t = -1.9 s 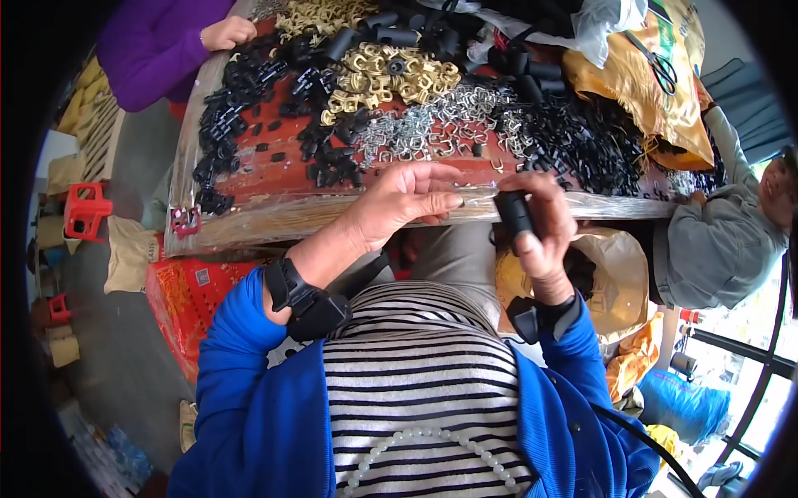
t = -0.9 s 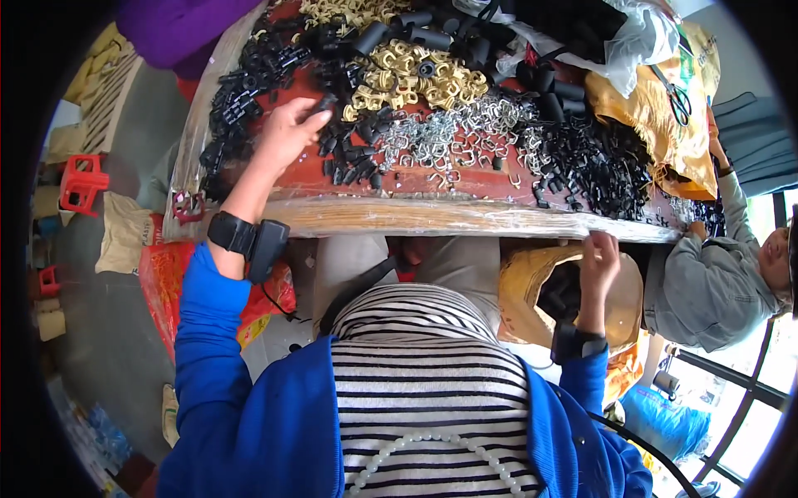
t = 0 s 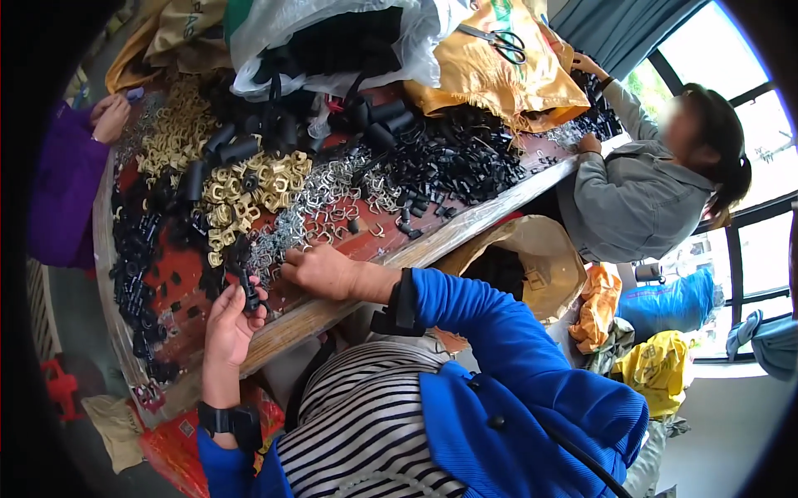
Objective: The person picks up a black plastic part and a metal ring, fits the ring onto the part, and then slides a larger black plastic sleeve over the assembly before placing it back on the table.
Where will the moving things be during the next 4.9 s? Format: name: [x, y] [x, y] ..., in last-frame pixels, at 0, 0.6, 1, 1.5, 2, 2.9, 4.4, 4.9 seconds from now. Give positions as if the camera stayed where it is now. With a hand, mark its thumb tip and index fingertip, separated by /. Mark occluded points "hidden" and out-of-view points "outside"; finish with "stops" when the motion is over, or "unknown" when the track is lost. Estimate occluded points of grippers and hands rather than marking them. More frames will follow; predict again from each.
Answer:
small black plastic part: [248, 293] [255, 312] [240, 293] [108, 108] [297, 300] [312, 286] [318, 305] [317, 293]
left hand: [239, 287]/[250, 279] [256, 311]/[257, 303] [257, 289]/[251, 288] [133, 109]/[144, 73] [291, 288]/[300, 280] [302, 293]/[315, 279] unknown
right hand: [299, 279]/[295, 273] [300, 283]/[291, 271] [306, 283]/[296, 274] [312, 276]/[312, 272] [310, 281]/[312, 277] [320, 306]/[319, 301] [341, 323]/[324, 311] [342, 318]/[324, 299]

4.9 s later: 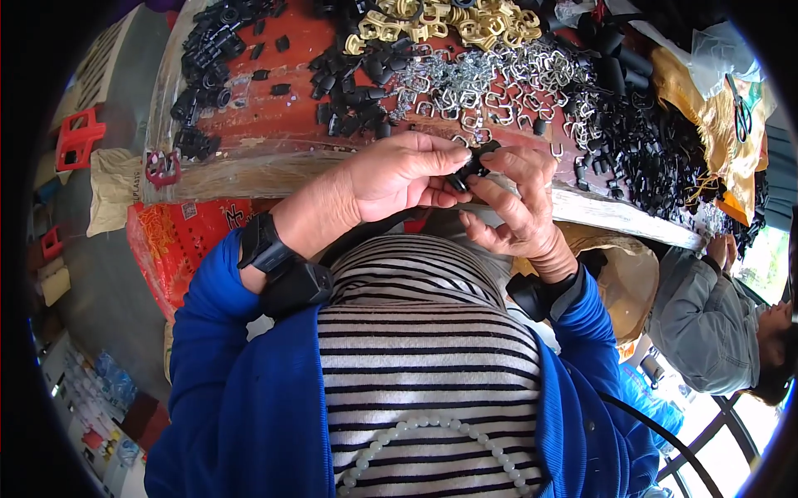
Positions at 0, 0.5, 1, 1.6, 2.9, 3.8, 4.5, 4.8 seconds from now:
small black plastic part: [470, 167] [471, 175] [472, 128] [409, 117] [400, 91] [401, 116] [441, 145] [434, 152]
left hand: [458, 150]/[472, 159] [458, 158]/[476, 159] [458, 111]/[477, 107] [390, 103]/[413, 110] [377, 93]/[398, 94] [378, 116]/[402, 113] [410, 136]/[444, 134] [396, 139]/[434, 141]
right hand: [470, 211]/[476, 181] [463, 216]/[475, 173] [490, 171]/[506, 138] [468, 136]/[463, 125] [449, 148]/[448, 136] [437, 135]/[436, 124] [448, 152]/[443, 151] [446, 159]/[438, 152]

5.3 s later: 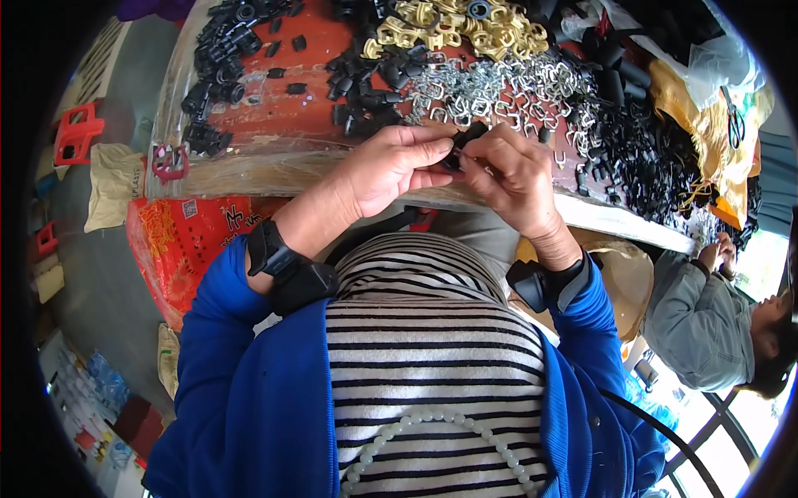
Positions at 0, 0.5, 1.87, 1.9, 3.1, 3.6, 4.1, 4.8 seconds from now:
small black plastic part: [463, 146] [461, 175] [457, 147] [457, 145] [473, 116] [479, 159] [475, 147] [405, 114]
U-shaped metal ring: [459, 153] hidden [472, 154] [472, 152] [460, 118] hidden hidden [390, 112]
U-shaped metal ring: hidden hidden hidden hidden [494, 143] [482, 170] [476, 160] [422, 117]
left hand: [446, 139]/[462, 136] [449, 177]/[465, 173] [438, 143]/[457, 150] [438, 141]/[458, 148] [449, 117]/[470, 119] [456, 159]/[478, 156] [458, 146]/[474, 143] [380, 119]/[402, 117]
right hand: [469, 160]/[477, 154] [469, 189]/[469, 184] [547, 116]/[552, 103] [545, 114]/[549, 101] [503, 135]/[496, 140] [488, 174]/[493, 170] [486, 164]/[489, 159] [437, 109]/[442, 99]

